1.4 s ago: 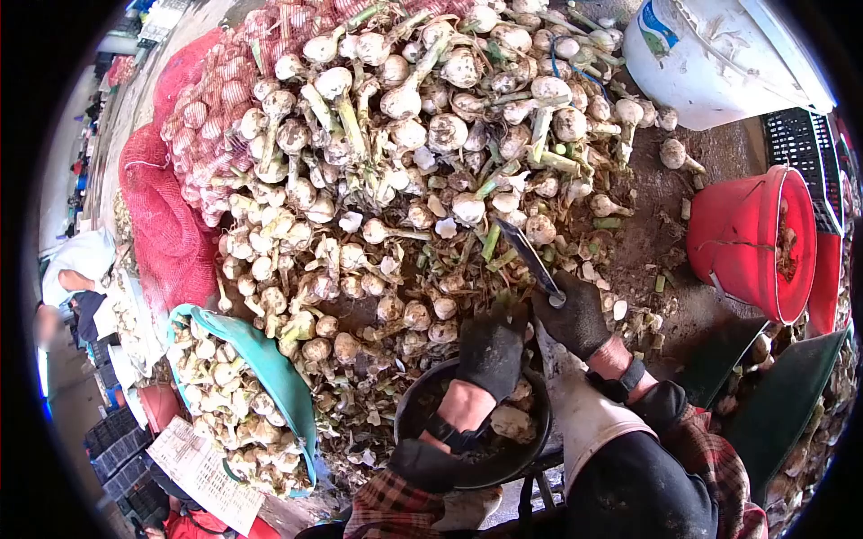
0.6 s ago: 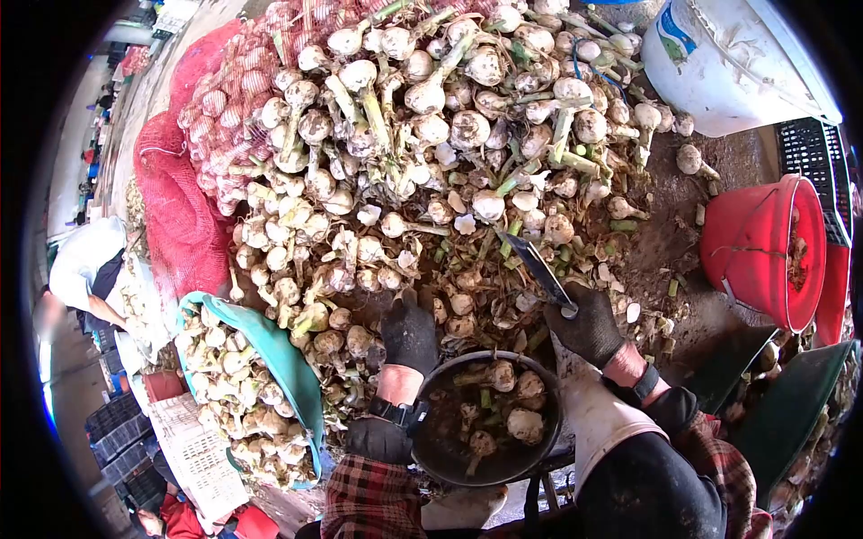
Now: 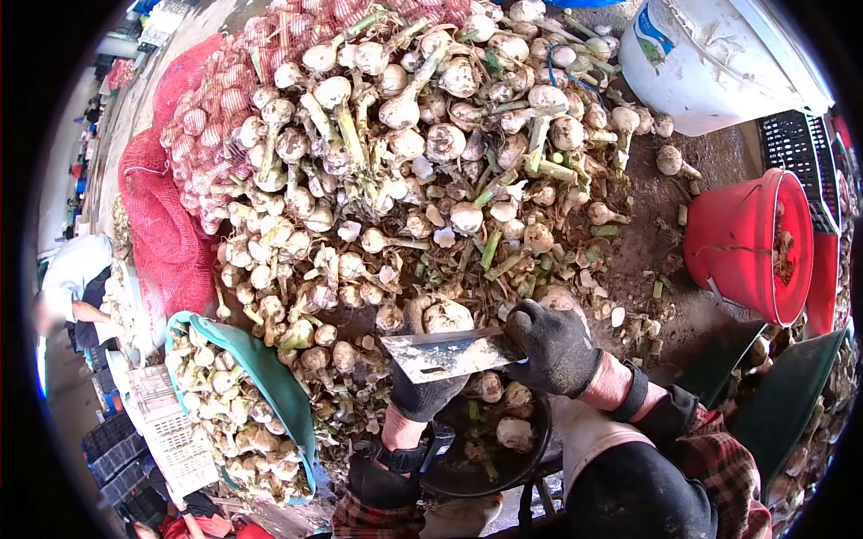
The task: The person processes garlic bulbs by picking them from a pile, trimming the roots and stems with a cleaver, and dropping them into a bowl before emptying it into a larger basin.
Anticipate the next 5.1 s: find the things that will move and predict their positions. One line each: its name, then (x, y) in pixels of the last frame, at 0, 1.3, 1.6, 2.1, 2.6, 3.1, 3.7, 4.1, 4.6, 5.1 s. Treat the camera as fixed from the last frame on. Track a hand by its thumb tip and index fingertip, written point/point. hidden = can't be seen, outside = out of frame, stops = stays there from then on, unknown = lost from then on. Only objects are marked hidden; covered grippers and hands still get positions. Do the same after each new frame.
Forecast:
steel cleaver: (452, 354) (493, 316) (479, 373) (462, 354) (458, 332) (465, 322) (428, 370) (450, 368) (453, 357) (487, 311)
dirt-speckled garlic bulb: (446, 319) (449, 347) (432, 373) (492, 418) stops
garlic bulb with muddy roots: hidden (407, 349) (407, 349) (407, 349) (387, 342) (368, 335) (434, 324) (447, 332) (447, 328) (438, 315)
left hand: (472, 357)/(467, 330) (434, 353)/(451, 325) (410, 385)/(435, 357) (412, 367)/(393, 352) (400, 335)/(380, 332) (389, 342)/(361, 325) (458, 366)/(444, 338) (462, 380)/(453, 349) (475, 361)/(447, 325) (455, 316)/(439, 290)
right hand: (504, 358)/(512, 330) (511, 337)/(519, 322) (507, 381)/(504, 346) (499, 366)/(503, 344) (495, 356)/(502, 338) (502, 349)/(511, 334) (485, 357)/(497, 338) (499, 357)/(501, 321) (505, 346)/(512, 323) (509, 329)/(517, 311)

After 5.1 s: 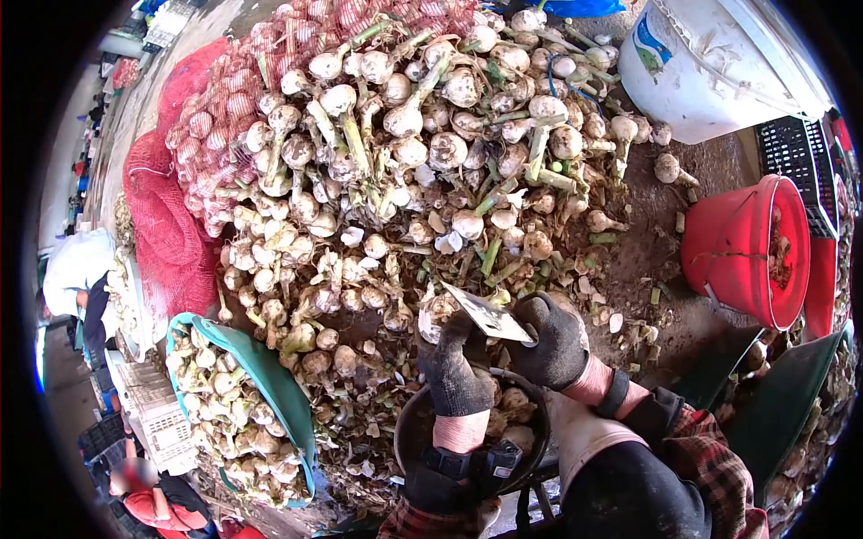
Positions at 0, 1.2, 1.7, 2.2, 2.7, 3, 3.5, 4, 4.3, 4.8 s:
steel cleaver: (487, 315) (445, 357) (465, 370) (475, 302) (474, 314) (475, 313) (435, 354) (453, 370) (502, 296) (497, 323)
garlic bulb with muddy roots: (440, 319) (536, 419) (536, 419) (536, 419) (536, 419) (536, 419) (536, 419) (536, 419) hidden hidden
garlic bulb with pale stalk: (398, 317) (440, 323) (460, 337) (413, 330) (509, 430) (548, 442) hidden hidden hidden hidden
garlic bulb with long thick stalk: hidden hidden hidden hidden (444, 343) (438, 336) (429, 326) (449, 332) (470, 361) (444, 355)
left hand: (456, 320)/(440, 295) (455, 362)/(453, 336) (482, 385)/(481, 345) (428, 343)/(406, 312) (449, 396)/(446, 361) (454, 350)/(426, 334) (445, 367)/(441, 335) (461, 380)/(461, 347) (505, 378)/(471, 334) (452, 363)/(442, 342)
right hand: (509, 333)/(516, 316) (495, 356)/(507, 334) (514, 338)/(519, 318) (501, 326)/(510, 319) (506, 343)/(516, 332) (510, 337)/(517, 329) (487, 355)/(495, 330) (503, 349)/(511, 329) (533, 312)/(541, 305) (513, 341)/(520, 329)

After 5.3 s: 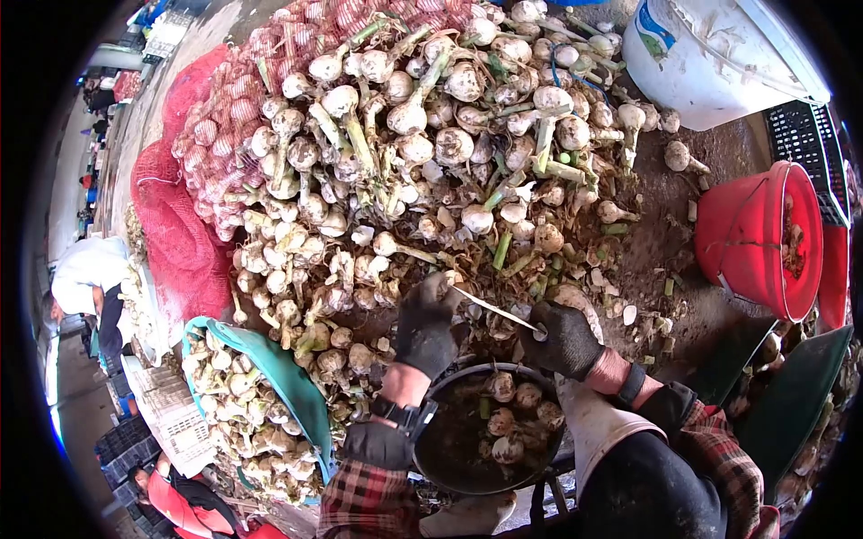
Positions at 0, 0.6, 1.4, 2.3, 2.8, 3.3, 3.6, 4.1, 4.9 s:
steel cleaver: (495, 309) (507, 269) (509, 270) (755, 236) (494, 347) (492, 330) (522, 275) (480, 333) (433, 354)
garlic bulb with green stem: (452, 280) (453, 326) (472, 274) (458, 316) (479, 315) (495, 343) (421, 320) (492, 421) (498, 387)
tan garlic bulb: (360, 358) (360, 358) (360, 358) (360, 358) (360, 358) (360, 358) (360, 358) (360, 358) (417, 333)
left hand: (459, 318)/(462, 289) (478, 336)/(464, 305) (455, 289)/(484, 274) (476, 316)/(459, 297) (502, 363)/(500, 334) (516, 366)/(501, 323) (450, 322)/(421, 301) (461, 443)/(494, 398) (439, 366)/(413, 329)
right hand: (525, 334)/(532, 325) (509, 329)/(515, 297) (508, 342)/(526, 308) (735, 269)/(749, 269) (546, 350)/(558, 324) (540, 323)/(551, 308) (542, 306)/(553, 304) (517, 353)/(520, 336) (484, 356)/(491, 333)

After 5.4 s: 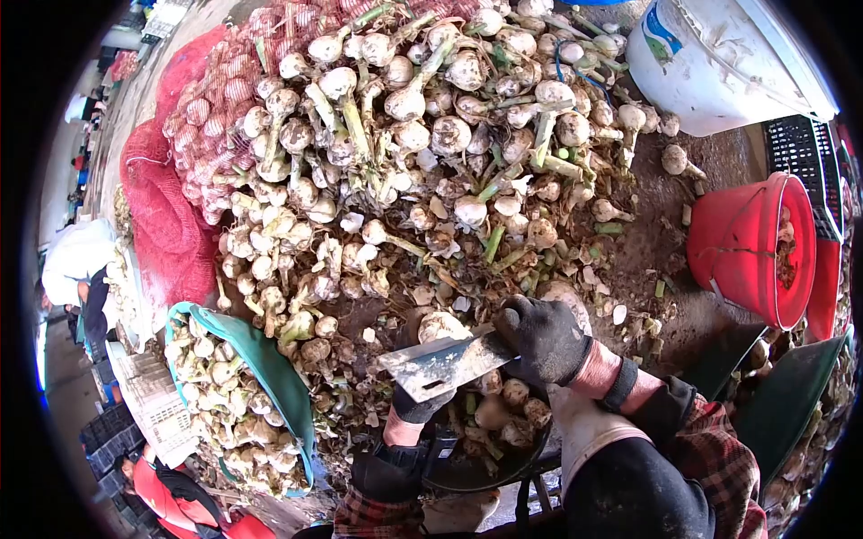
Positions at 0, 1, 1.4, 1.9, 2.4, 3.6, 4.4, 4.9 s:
steel cleaver: (446, 367) (474, 290) (462, 314) (455, 306) (431, 350) (491, 285) (458, 340) (413, 341)
tan garlic bulb: (441, 330) (443, 351) (513, 424) hidden hidden hidden hidden hidden
large pinkish garlic bulb: (324, 287) (324, 287) (316, 288) (332, 294) (440, 310) (432, 326) hidden hidden
white garlic bulb with thick stem: hidden hidden hidden hidden (304, 286) (304, 286) (298, 279) (419, 312)
left hand: (456, 373)/(451, 343) (428, 378)/(453, 326) (329, 289)/(323, 301) (350, 303)/(321, 279) (457, 360)/(447, 330) (439, 328)/(441, 304) (321, 304)/(307, 272) (438, 351)/(433, 325)
right hand: (501, 355)/(501, 323) (498, 331)/(505, 320) (495, 342)/(502, 335) (490, 330)/(498, 321) (496, 353)/(497, 316) (501, 322)/(503, 306) (492, 355)/(495, 337) (463, 344)/(468, 310)

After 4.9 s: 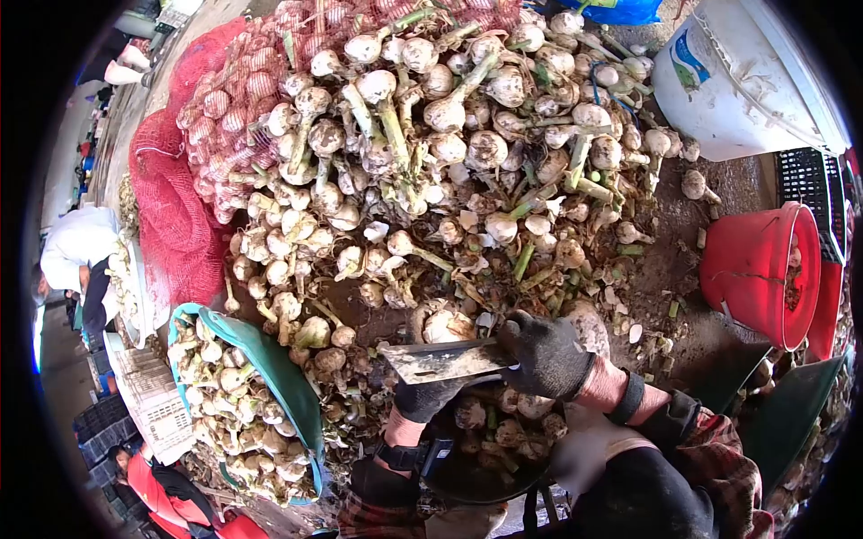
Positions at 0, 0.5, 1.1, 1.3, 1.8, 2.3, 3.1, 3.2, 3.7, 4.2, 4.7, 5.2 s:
steel cleaver: (448, 360) (490, 337) (524, 295) (513, 318) (496, 345) (467, 370) (511, 316) (536, 303) (518, 309) (505, 326) (514, 318) (515, 317)
white garlic bulb with thick stem: (448, 327) (485, 354) (457, 335) (466, 371) (536, 400) stops
garlic bulb with curved green stalk: (343, 337) (343, 337) (343, 337) (343, 337) (397, 338) (457, 338) (502, 377) (473, 371) (465, 353) (492, 396) stops
white garlic bulb with thin stalk: (348, 260) (348, 260) (348, 260) (348, 260) (348, 260) (348, 260) (348, 260) (348, 260) (348, 260) (348, 260) (369, 286) (375, 310)
left hand: (465, 368)/(462, 341) (509, 386)/(500, 354) (479, 351)/(455, 318) (468, 402)/(479, 370) (345, 350)/(340, 320) (485, 370)/(445, 318) (518, 402)/(506, 377) (496, 394)/(472, 358) (484, 368)/(476, 348) (352, 270)/(341, 270) (377, 282)/(356, 264) (383, 319)/(368, 295)
right hand: (499, 363)/(504, 330) (538, 342)/(542, 323) (533, 335)/(541, 326) (533, 355)/(539, 344) (526, 363)/(532, 354) (517, 377)/(523, 347) (551, 340)/(555, 325) (559, 328)/(565, 321) (530, 349)/(538, 339) (532, 355)/(538, 348) (537, 349)/(543, 344) (535, 345)/(544, 340)

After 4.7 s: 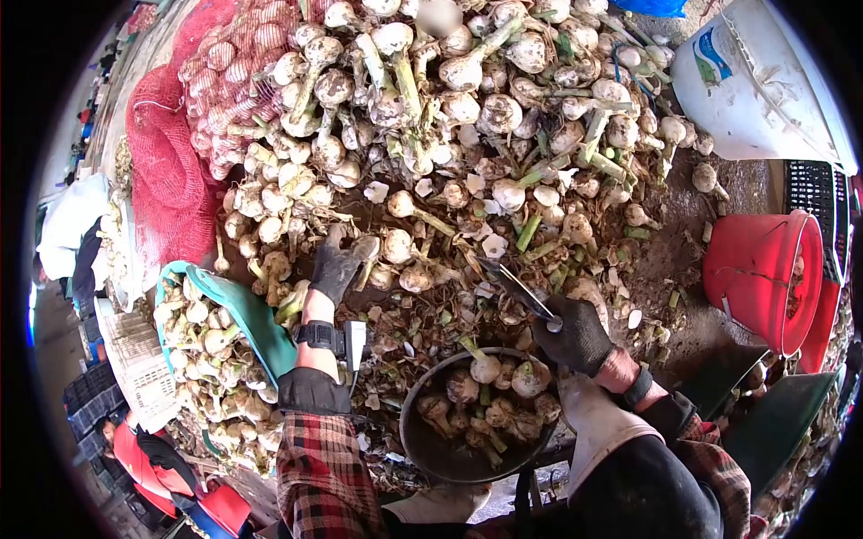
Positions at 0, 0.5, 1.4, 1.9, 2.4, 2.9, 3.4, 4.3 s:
steel cleaver: (516, 288) (520, 286) (537, 287) (534, 271) (535, 290) (519, 292) (476, 314) (540, 257)
white garlic bulb with thin stalk: (365, 248) (371, 270) (500, 350) (453, 289) (480, 335) (497, 396) stops
small garlic bulb with stalk: (415, 279) (415, 279) (415, 279) (415, 279) (415, 279) (443, 277) (477, 276) (435, 287)
left hand: (374, 243)/(353, 224) (380, 279)/(365, 253) (540, 376)/(517, 330) (471, 296)/(477, 269) (484, 356)/(501, 321) (416, 202)/(378, 197) (495, 307)/(496, 278) (466, 291)/(438, 268)
right hand: (539, 323)/(545, 319) (539, 318)/(548, 313) (565, 311)/(575, 297) (545, 313)/(551, 306) (548, 318)/(555, 312) (542, 322)/(547, 317) (535, 326)/(550, 304) (555, 298)/(565, 296)

